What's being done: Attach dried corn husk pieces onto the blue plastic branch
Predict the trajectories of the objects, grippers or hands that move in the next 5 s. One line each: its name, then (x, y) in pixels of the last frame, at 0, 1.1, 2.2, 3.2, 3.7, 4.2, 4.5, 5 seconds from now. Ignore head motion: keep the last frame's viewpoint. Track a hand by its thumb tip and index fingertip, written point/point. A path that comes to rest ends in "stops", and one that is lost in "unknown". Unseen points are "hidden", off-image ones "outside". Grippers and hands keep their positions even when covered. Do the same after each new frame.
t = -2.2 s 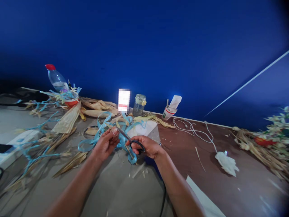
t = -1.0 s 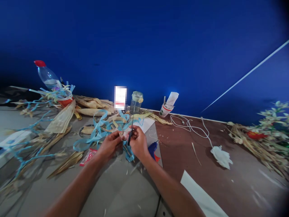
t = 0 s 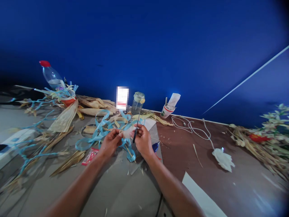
black-handled scissors: (136, 128) (141, 126) (121, 145) (121, 145) (121, 144) (133, 131) (136, 130) (133, 131)
small dried corn husk piece: (128, 132) (127, 133) (113, 126) (114, 126) (114, 126) (113, 127) (112, 127) (126, 137)
left hand: (125, 133)/(121, 135) (124, 133)/(120, 135) (112, 127)/(108, 128) (113, 127)/(110, 128) (113, 127)/(110, 129) (113, 127)/(110, 129) (112, 127)/(110, 132) (128, 136)/(126, 137)
right hand: (130, 133)/(134, 126) (135, 130)/(139, 124) (114, 150)/(116, 144) (113, 150)/(115, 145) (114, 149)/(117, 145) (126, 135)/(130, 129) (128, 133)/(133, 128) (125, 137)/(130, 129)

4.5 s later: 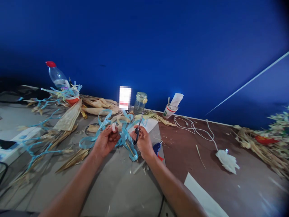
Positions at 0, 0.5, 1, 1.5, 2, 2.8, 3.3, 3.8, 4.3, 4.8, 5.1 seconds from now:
black-handled scissors: (138, 129) (135, 131) (141, 128) (139, 127) (128, 139) (140, 126) (133, 133) (130, 140) (132, 143) stops
small dried corn husk piece: (114, 127) (128, 136) (122, 129) (107, 121) (117, 131) (123, 151) (123, 151) (123, 151) (124, 149) (125, 147) (127, 134)
left hand: (115, 127)/(113, 131) (130, 135)/(128, 136) (124, 131)/(124, 132) (109, 125)/(110, 122) (117, 131)/(118, 128) (118, 129)/(116, 128) (117, 128)/(114, 127) (120, 129)/(119, 128) (121, 130)/(119, 129) (120, 129)/(118, 129) (123, 131)/(123, 131)
right hand: (131, 132)/(135, 128) (127, 136)/(133, 129) (135, 132)/(137, 126) (134, 132)/(138, 124) (123, 143)/(126, 130) (136, 132)/(141, 122) (130, 139)/(130, 133) (132, 145)/(133, 141) (122, 152)/(123, 150) (126, 146)/(126, 150) (129, 135)/(132, 137)

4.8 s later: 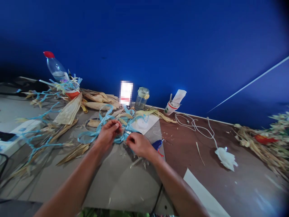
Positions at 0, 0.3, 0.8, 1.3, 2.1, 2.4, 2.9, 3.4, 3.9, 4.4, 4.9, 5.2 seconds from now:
black-handled scissors: (131, 133) (131, 133) (131, 133) (131, 133) (133, 138) (133, 138) (138, 133) (133, 133) (137, 124) (138, 126) (127, 138) (125, 138)
small dried corn husk piece: (126, 142) (129, 129) (127, 128) (130, 129) (127, 129) (126, 129) (122, 126) (119, 123) (128, 128) (131, 128) (120, 120) (121, 121)
left hand: (121, 124)/(119, 124) (124, 126)/(124, 126) (129, 129)/(126, 130) (130, 130)/(126, 132) (128, 129)/(126, 131) (128, 128)/(126, 130) (124, 124)/(120, 127) (121, 123)/(116, 125) (128, 127)/(125, 130) (129, 129)/(126, 131) (120, 122)/(117, 123) (121, 124)/(118, 124)
right hand: (127, 141)/(127, 145) (130, 131)/(133, 132) (131, 130)/(134, 131) (131, 130)/(134, 132) (135, 140)/(134, 132) (137, 139)/(135, 134) (141, 138)/(138, 132) (137, 138)/(133, 134) (130, 132)/(134, 122) (132, 130)/(135, 122) (124, 142)/(124, 134) (123, 143)/(122, 135)

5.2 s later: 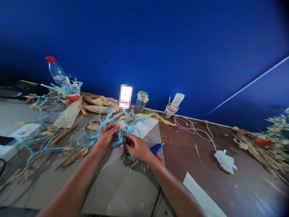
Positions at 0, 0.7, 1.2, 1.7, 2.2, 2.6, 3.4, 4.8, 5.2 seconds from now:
black-handled scissors: (125, 141) (125, 140) (130, 137) (126, 139) stops

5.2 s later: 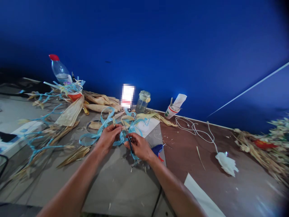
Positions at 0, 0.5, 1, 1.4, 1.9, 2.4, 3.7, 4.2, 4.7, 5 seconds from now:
black-handled scissors: (129, 138) (128, 138) (128, 138) (127, 139) (126, 140) (126, 141) (130, 136) (130, 145) stops
right hand: (125, 143)/(125, 138) (126, 144)/(124, 139) (128, 143)/(125, 138) (125, 144)/(125, 138) (125, 145)/(124, 140) (125, 146)/(124, 140) (129, 142)/(132, 133) (130, 144)/(132, 142) stops

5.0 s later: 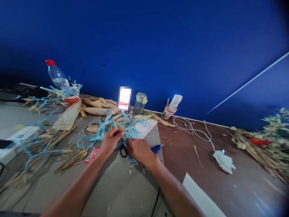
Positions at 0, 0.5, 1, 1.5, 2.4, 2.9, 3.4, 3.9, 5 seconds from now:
small dried corn husk piece: (122, 132) (122, 132) (123, 133) (126, 132) (125, 130) (127, 131) (130, 135) stops
left hand: (125, 133)/(123, 134) (125, 133)/(122, 134) (127, 133)/(124, 135) (128, 133)/(129, 133) (126, 131)/(127, 131) (127, 133)/(129, 133) (130, 136)/(131, 138) (134, 140)/(133, 141) (132, 138)/(129, 138)
right hand: (127, 147)/(128, 145) (128, 147)/(129, 144) (129, 141)/(128, 137) (134, 132)/(134, 135) (136, 146)/(134, 147) (137, 139)/(135, 140) (135, 135)/(132, 136) (136, 135)/(133, 138) (134, 135)/(132, 125)

